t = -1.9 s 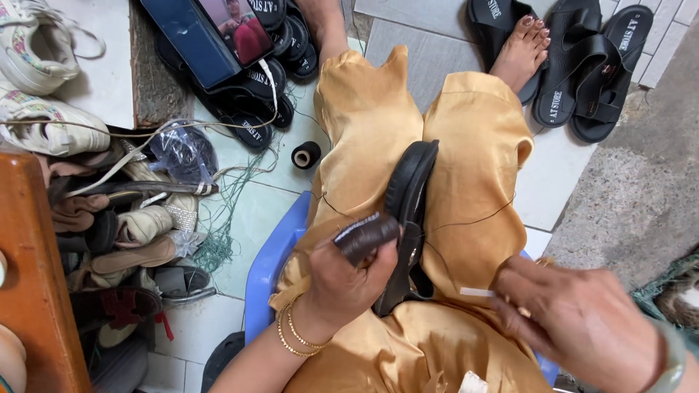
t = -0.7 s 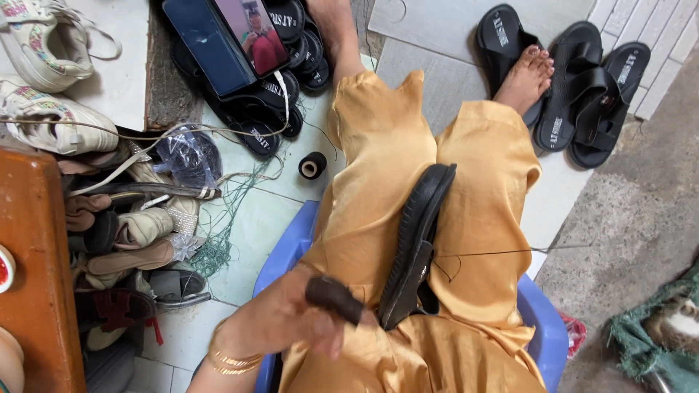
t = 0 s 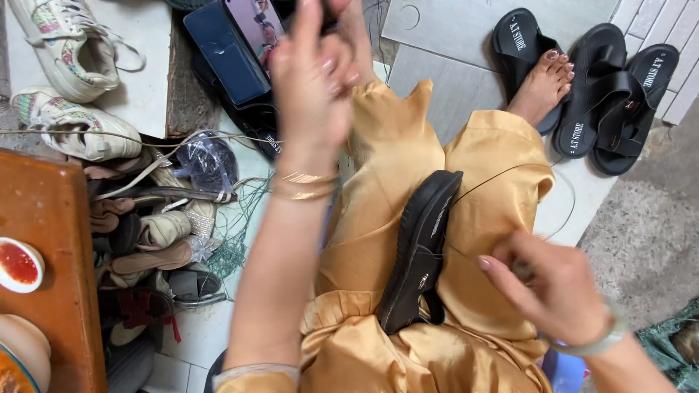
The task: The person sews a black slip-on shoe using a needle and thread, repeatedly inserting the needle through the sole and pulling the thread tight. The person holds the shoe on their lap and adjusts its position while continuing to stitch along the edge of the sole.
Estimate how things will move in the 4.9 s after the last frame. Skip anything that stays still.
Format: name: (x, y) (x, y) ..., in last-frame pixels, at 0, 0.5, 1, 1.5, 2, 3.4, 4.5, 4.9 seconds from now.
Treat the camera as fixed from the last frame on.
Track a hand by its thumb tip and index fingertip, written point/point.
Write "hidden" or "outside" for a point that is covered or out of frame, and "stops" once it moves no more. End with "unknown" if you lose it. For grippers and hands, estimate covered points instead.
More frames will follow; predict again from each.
black slip-on sandal: (418, 250) (407, 247) (414, 248) (414, 246) (404, 258) (427, 258) (443, 259) (439, 251)
wooden-handled stitching awl: (522, 269) (491, 255) (482, 260) (449, 295) (449, 295) (535, 264) (533, 284) (533, 290)
black stitching thread: (486, 180) (473, 171) (473, 171) (473, 171) (468, 179) (470, 251) (530, 297) (476, 279)
left hand: (305, 6)/(311, 46) (411, 298)/(383, 173) (451, 298)/(405, 181) (445, 284)/(404, 177) (381, 253)/(365, 227) (416, 293)/(389, 237) (445, 306)/(405, 294) (422, 260)/(402, 253)
right hand: (489, 260)/(511, 268) (479, 260)/(434, 237) (459, 258)/(433, 217) (477, 373)/(486, 312) (496, 348)/(508, 300) (489, 273)/(496, 245) (641, 335)/(621, 321) (500, 292)/(509, 285)

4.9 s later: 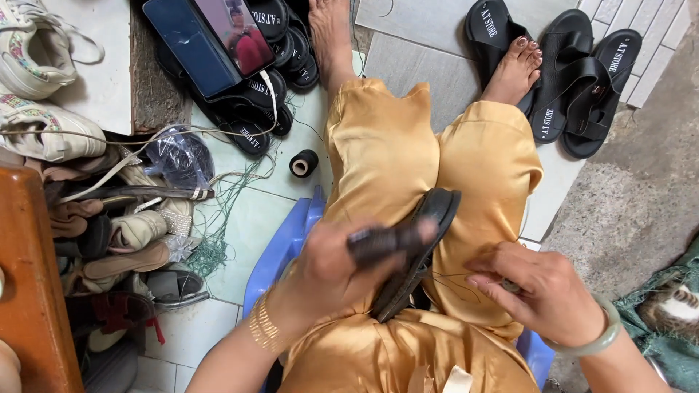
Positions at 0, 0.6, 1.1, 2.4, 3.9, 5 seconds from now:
wooden-handled stitching awl: (510, 284) (511, 252) (487, 250) (482, 276) hidden (503, 254)
black stitching thread: (455, 275) (448, 245) (507, 228) (512, 251) (507, 238) hidden
left hand: (401, 260)/(381, 253) (245, 29)/(276, 28) (436, 291)/(393, 173) (394, 282)/(391, 276) (425, 295)/(403, 224) (286, 159)/(262, 122)
right hand: (479, 286)/(488, 279) (480, 249)/(492, 243) (473, 262)/(435, 234) (457, 264)/(450, 229) (588, 236)/(595, 231) (478, 261)/(454, 229)

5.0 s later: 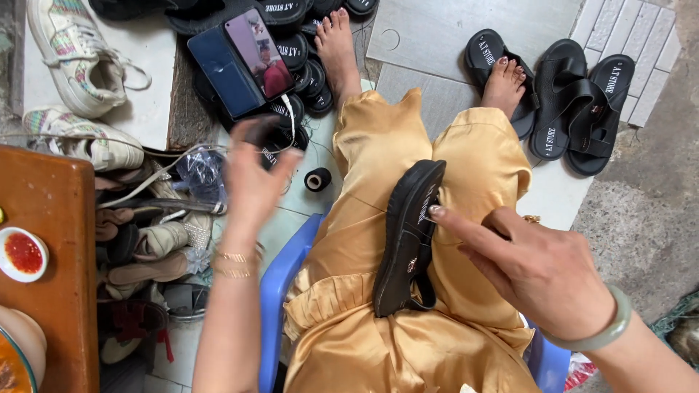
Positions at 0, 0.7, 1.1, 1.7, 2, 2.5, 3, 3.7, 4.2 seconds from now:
black slip-on sandal: (407, 237) (401, 236) (402, 228) (391, 237) (391, 237) (383, 250) (394, 246) (404, 258) (406, 256)
wooden-handled stitching awl: (494, 236) (470, 234) (443, 223) (450, 237) (450, 237) (428, 245) hidden hidden hidden
black stitching thread: hidden (460, 227) (460, 227) (462, 206) (463, 212) (358, 228) (457, 235) (492, 242) (387, 192)
left hand: (302, 160)/(283, 130) (427, 267)/(395, 166) (431, 259)/(395, 167) (357, 261)/(355, 246) (360, 236)/(351, 216) (351, 237)/(347, 222) (399, 253)/(370, 219) (402, 291)/(376, 222) (386, 142)/(387, 141)
right hand: (472, 245)/(448, 213) (465, 236)/(421, 218) (433, 232)/(423, 220) unknown

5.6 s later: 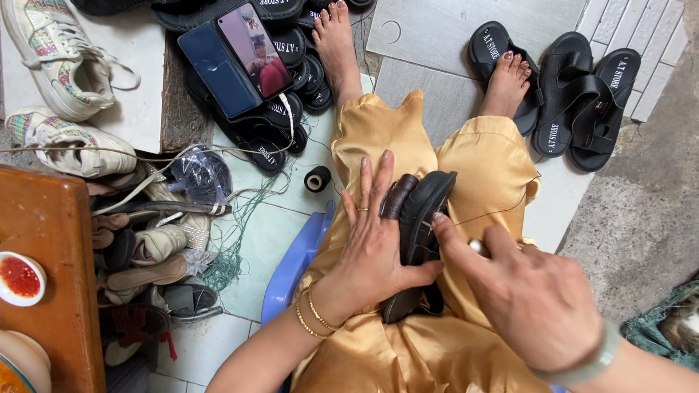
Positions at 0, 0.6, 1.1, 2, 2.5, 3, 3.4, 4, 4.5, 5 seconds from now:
black slip-on sandal: (418, 240) (428, 253) (423, 253) (442, 254) (448, 258) (484, 266) (449, 277) (421, 255) (421, 255) (412, 250)
wooden-handled stitching awl: (477, 248) (470, 253) (471, 251) (555, 308) (515, 268) (497, 343) (494, 319) (490, 291) (488, 273) (478, 262)
black stitching thread: (491, 213) (532, 198) (516, 227) (498, 260) (523, 212) (516, 246) (512, 267) (544, 271) (504, 234) (504, 234)
left hand: (446, 274)/(415, 175) (383, 299)/(390, 294) (409, 243)/(408, 186) (444, 266)/(420, 218) (458, 245)/(425, 179) (465, 284)/(421, 246) (450, 276)/(443, 228) (278, 85)/(306, 74) (350, 211)/(317, 179) (430, 270)/(393, 207)
right hand: (471, 263)/(444, 228) (451, 255)/(452, 216) (457, 261)/(436, 217) (548, 319)/(542, 294) (482, 256)/(472, 242) (469, 337)/(476, 336) (631, 342)/(641, 318) (591, 288)/(577, 314) (484, 281)/(469, 250) (480, 265)/(438, 244)

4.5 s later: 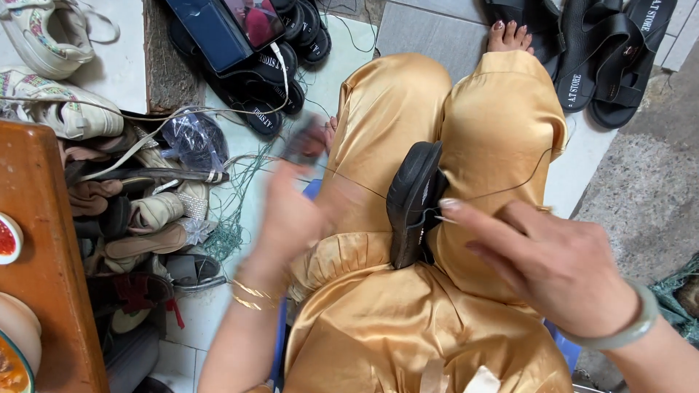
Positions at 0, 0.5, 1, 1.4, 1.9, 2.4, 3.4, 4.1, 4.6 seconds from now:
black slip-on sandal: (414, 203) (403, 208) (400, 212) (403, 212) (398, 215) (408, 214) (420, 212) (420, 212) (414, 210)
wooden-handled stitching awl: (486, 234) (475, 223) (453, 230) (459, 231) (453, 231) hidden hidden (559, 241) (480, 225)
black stitching thread: (502, 190) (502, 190) (502, 190) (480, 193) (476, 197) (479, 218) hidden (479, 210) (515, 183)
left hand: (342, 173)/(308, 142) (426, 232)/(387, 168) (416, 245)/(379, 227) (364, 285)/(373, 251) (363, 280)/(382, 252) (422, 246)/(385, 177) (362, 261)/(379, 259) (246, 49)/(274, 60) (437, 252)/(392, 161)
right hand: (481, 242)/(465, 210) (478, 226)/(433, 204) (428, 233)/(426, 194) (443, 226)/(436, 195) (433, 234)/(419, 201) (574, 255)/(533, 213) unknown

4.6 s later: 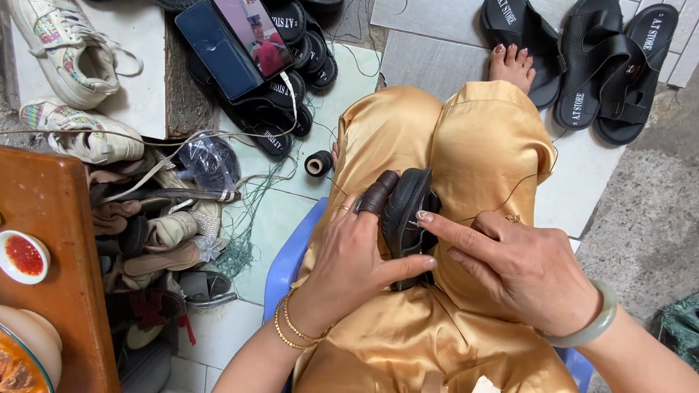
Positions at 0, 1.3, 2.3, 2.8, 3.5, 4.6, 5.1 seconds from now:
black slip-on sandal: (410, 224) (407, 232) (426, 229) (416, 224) (412, 220) (407, 216) (401, 226)
wooden-handled stitching awl: (475, 238) (470, 243) (464, 298) outside (597, 264) (451, 255) (444, 257)
black stitching thread: (508, 196) (492, 208) (411, 278) (497, 234) (491, 240) (510, 222) (497, 229)
left hand: (433, 264)/(389, 177) (409, 260)/(375, 219) (417, 249)/(407, 201) (422, 273)/(391, 216) (258, 111)/(279, 120) (410, 258)/(388, 229) (365, 254)/(362, 221)
right hand: (458, 250)/(430, 218) (464, 259)/(431, 218) (429, 306)/(446, 312) (576, 283)/(575, 255) (606, 232)/(615, 244) (419, 260)/(414, 214) (427, 259)/(410, 223)

